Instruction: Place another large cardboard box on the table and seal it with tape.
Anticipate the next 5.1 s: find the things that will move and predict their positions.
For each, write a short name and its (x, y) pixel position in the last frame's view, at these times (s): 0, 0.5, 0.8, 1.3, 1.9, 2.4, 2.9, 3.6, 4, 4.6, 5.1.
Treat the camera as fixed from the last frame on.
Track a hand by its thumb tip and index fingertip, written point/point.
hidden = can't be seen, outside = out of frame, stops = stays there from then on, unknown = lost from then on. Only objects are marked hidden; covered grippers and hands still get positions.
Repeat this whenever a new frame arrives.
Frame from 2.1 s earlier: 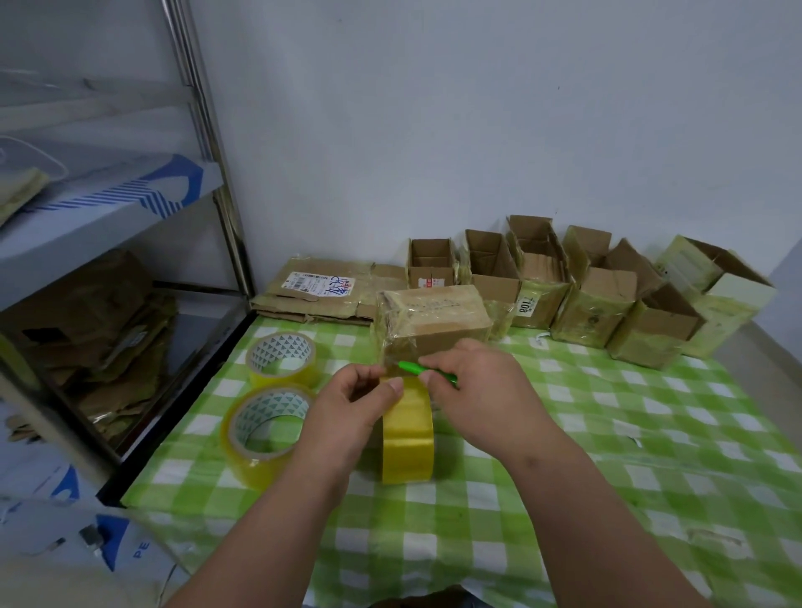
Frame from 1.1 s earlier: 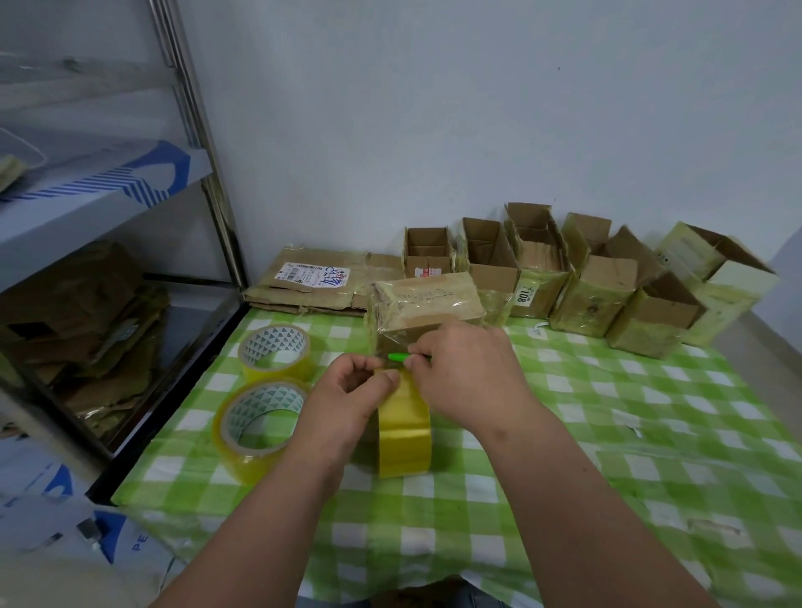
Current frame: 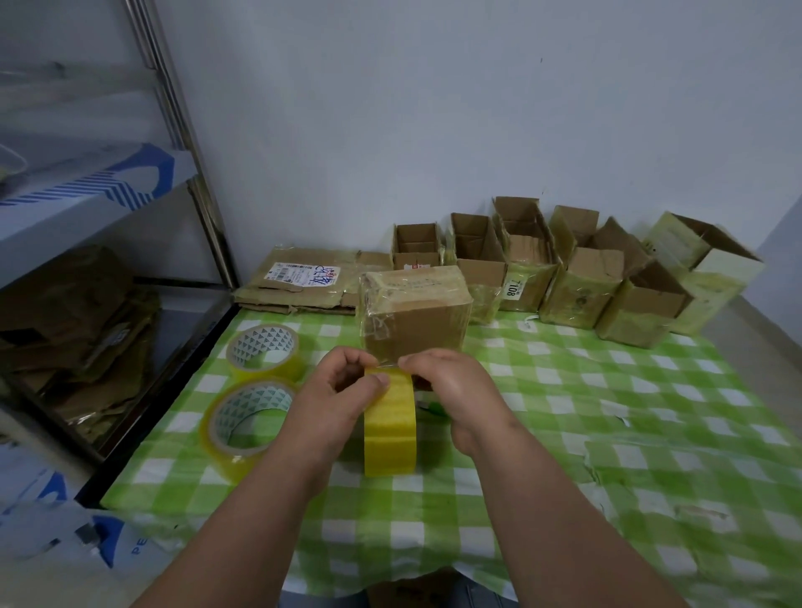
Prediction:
taped brown cardboard box: (415, 320) (415, 320) (415, 320) (412, 322) (414, 324) (412, 324) (412, 326) (405, 329) (396, 340) (401, 342) (406, 355)
roll of yellowish packing tape: (390, 422) (391, 424) (396, 426) (451, 393) (465, 374) (463, 375) (460, 376) (460, 396) (470, 415) (470, 412) (487, 436)
left hand: (385, 377)/(382, 367) (387, 373)/(376, 361) (395, 372)/(377, 344) (388, 320)/(387, 282) (370, 330)/(369, 276) (357, 324)/(366, 283) (381, 326)/(364, 277) (357, 335)/(356, 286) (342, 323)/(354, 276) (398, 319)/(337, 271) (387, 303)/(372, 284)
right hand: (395, 360)/(395, 366) (398, 350)/(393, 362) (408, 349)/(398, 357) (454, 320)/(446, 328) (466, 305)/(459, 313) (465, 306)/(458, 315) (461, 307)/(455, 317) (476, 320)/(468, 326) (450, 339)/(449, 348) (469, 329)/(469, 336) (476, 346)/(472, 355)

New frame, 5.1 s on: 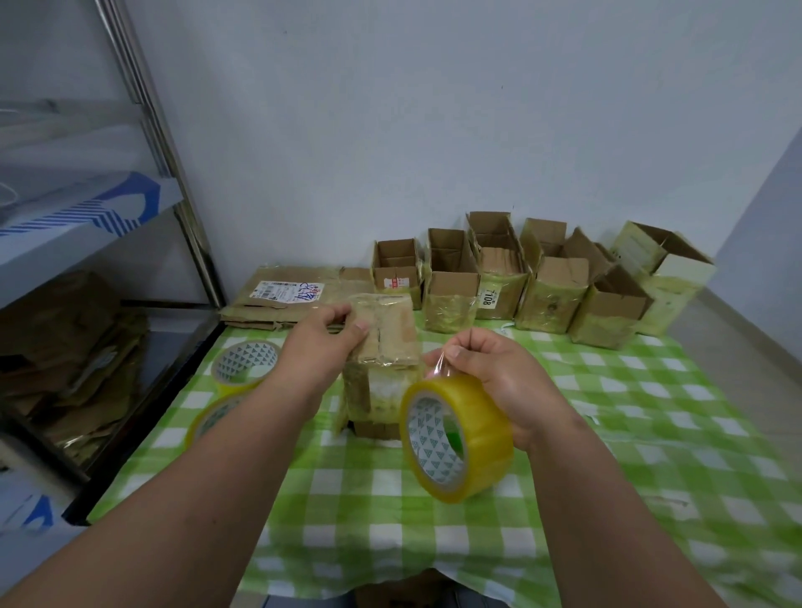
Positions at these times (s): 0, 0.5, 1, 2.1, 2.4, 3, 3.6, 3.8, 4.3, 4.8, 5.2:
roll of yellowish packing tape: (456, 436) (443, 449) (425, 466) (457, 435) (502, 410) (504, 379) (495, 394) (472, 403) (463, 407) (459, 410) (456, 410)
left hand: (362, 315)/(349, 298) (416, 323)/(409, 342) (403, 383)/(387, 398) (320, 353)/(316, 370) (314, 346)/(310, 360) (307, 334)/(301, 339) (321, 362)/(318, 368) (335, 365)/(329, 375) (341, 366)/(329, 378) (336, 367)/(352, 358) (349, 372)/(355, 352)
right hand: (444, 352)/(440, 361) (427, 354)/(427, 365) (420, 364)/(426, 320) (489, 383)/(486, 410) (505, 357)/(502, 380) (470, 323)/(479, 340) (460, 342)/(477, 355) (439, 350)/(454, 365) (440, 355)/(419, 361) (430, 359)/(424, 374) (420, 366)/(423, 374)

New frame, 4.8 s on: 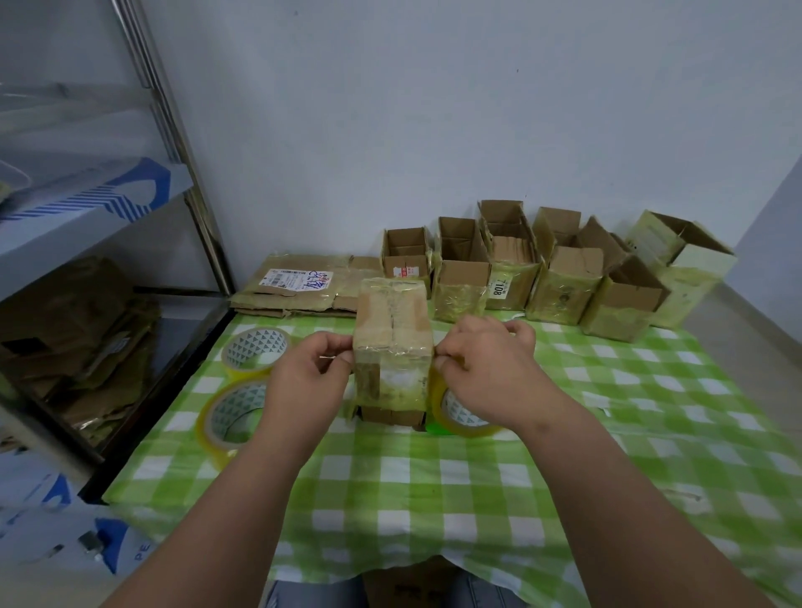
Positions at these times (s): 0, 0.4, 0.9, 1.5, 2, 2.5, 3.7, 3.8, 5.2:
taped brown cardboard box: (393, 352) (392, 353) (392, 351) (389, 351) (388, 350) (391, 350) (394, 348) (394, 341) (427, 336)
roll of yellowish packing tape: (469, 399) (466, 399) (461, 398) (460, 398) (453, 397) (455, 399) (462, 400) (446, 405) (402, 404)
left hand: (346, 354)/(361, 345) (359, 359)/(365, 339) (372, 360)/(367, 350) (379, 355)/(374, 321) (386, 361)/(373, 325) (369, 355)/(372, 324) (353, 338)/(360, 305) (346, 326)/(349, 295) (389, 315)/(382, 285)
right hand: (440, 347)/(434, 362) (430, 354)/(433, 363) (429, 355)/(436, 375) (415, 350)/(437, 375) (425, 350)/(444, 371) (430, 354)/(438, 364) (452, 382)/(453, 334) (428, 383)/(436, 338) (406, 406)/(411, 348)

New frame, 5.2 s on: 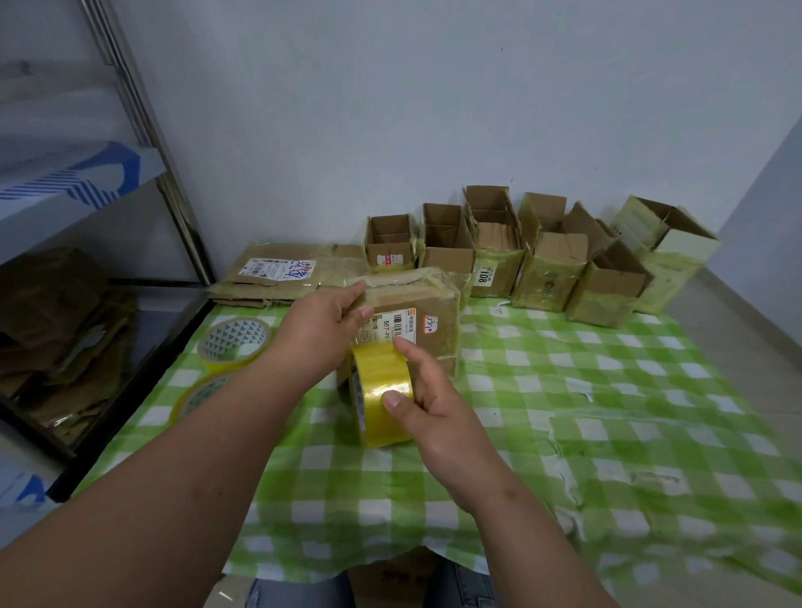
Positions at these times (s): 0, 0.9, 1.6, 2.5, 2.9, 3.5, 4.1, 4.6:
taped brown cardboard box: (407, 323) (398, 318) (388, 304) stops
roll of yellowish packing tape: (382, 394) (346, 390) (380, 387) stops
green utility knife: hidden (407, 418) (445, 343) (379, 330) (368, 329) (390, 324) (407, 323) (433, 367)
left hand: (369, 303)/(363, 273) (343, 324)/(344, 283) (368, 345)/(352, 336) (366, 342)/(360, 338) (367, 343)/(361, 341) (362, 343)/(355, 342) (364, 353)/(354, 343) (367, 352)/(360, 341)
right hand: (386, 395)/(391, 337) (410, 413)/(416, 385) (466, 353)/(449, 343) (393, 321)/(394, 331) (383, 318)/(386, 330) (403, 314)/(406, 332) (416, 314)/(411, 328) (451, 364)/(457, 384)

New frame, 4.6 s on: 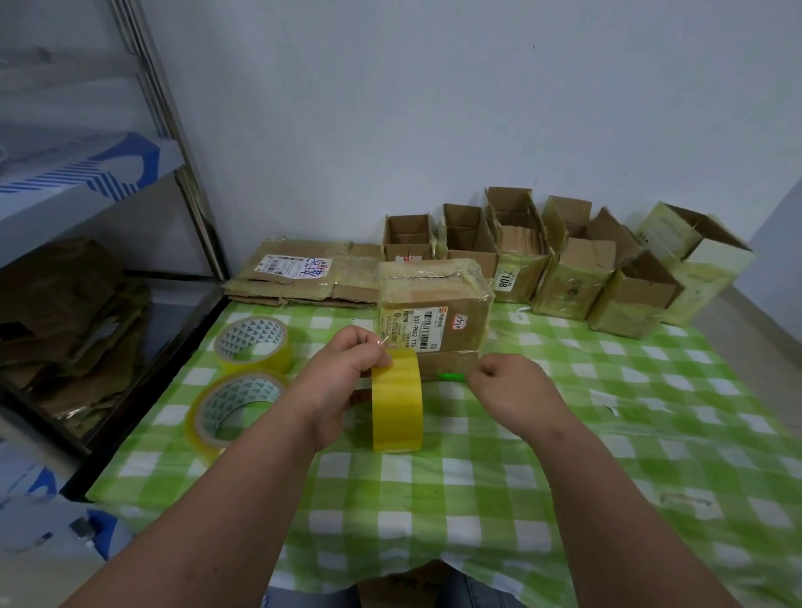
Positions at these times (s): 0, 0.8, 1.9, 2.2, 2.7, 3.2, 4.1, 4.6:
roll of yellowish packing tape: (397, 400) (399, 410) (400, 413) (398, 407) (394, 408) (395, 399) (411, 436) (411, 436)
green utility knife: (457, 376) hidden (478, 398) stops
left hand: (390, 358)/(382, 347) (394, 377)/(392, 354) (400, 377)/(389, 348) (391, 363)/(382, 346) (387, 348)/(396, 332) (367, 331)/(368, 341) (364, 341)/(356, 308) (417, 310)/(401, 265)
right hand: (474, 373)/(480, 394) (403, 344)/(398, 355) (403, 344)/(396, 357) (404, 329)/(395, 341) (399, 330)/(393, 336) (381, 363)/(426, 302) (409, 361)/(415, 355) (448, 304)/(463, 270)

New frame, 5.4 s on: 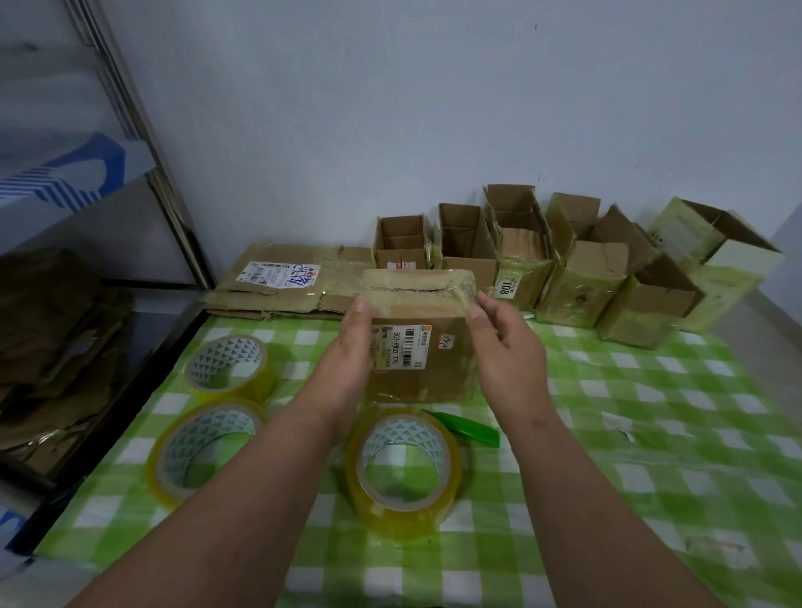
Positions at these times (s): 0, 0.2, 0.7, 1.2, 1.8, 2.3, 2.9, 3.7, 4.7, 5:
taped brown cardboard box: (420, 335) (418, 334) (415, 338) (418, 335) (414, 346) (413, 354) (413, 353) (428, 337) (465, 343) (533, 343)
left hand: (365, 298)/(365, 293) (372, 301)/(359, 290) (354, 266)/(352, 289) (370, 280)/(358, 256) (388, 329)/(353, 281) (364, 300)/(360, 296) (366, 304)/(357, 293) (373, 368)/(370, 320) (385, 343)/(385, 300) (434, 347)/(431, 298)
right hand: (472, 306)/(480, 288) (460, 307)/(474, 286) (468, 296)/(474, 273) (468, 304)/(478, 264) (444, 335)/(459, 284) (450, 306)/(455, 304) (460, 305)/(462, 283) (466, 349)/(499, 314) (467, 376)/(518, 299) (535, 369)/(561, 298)

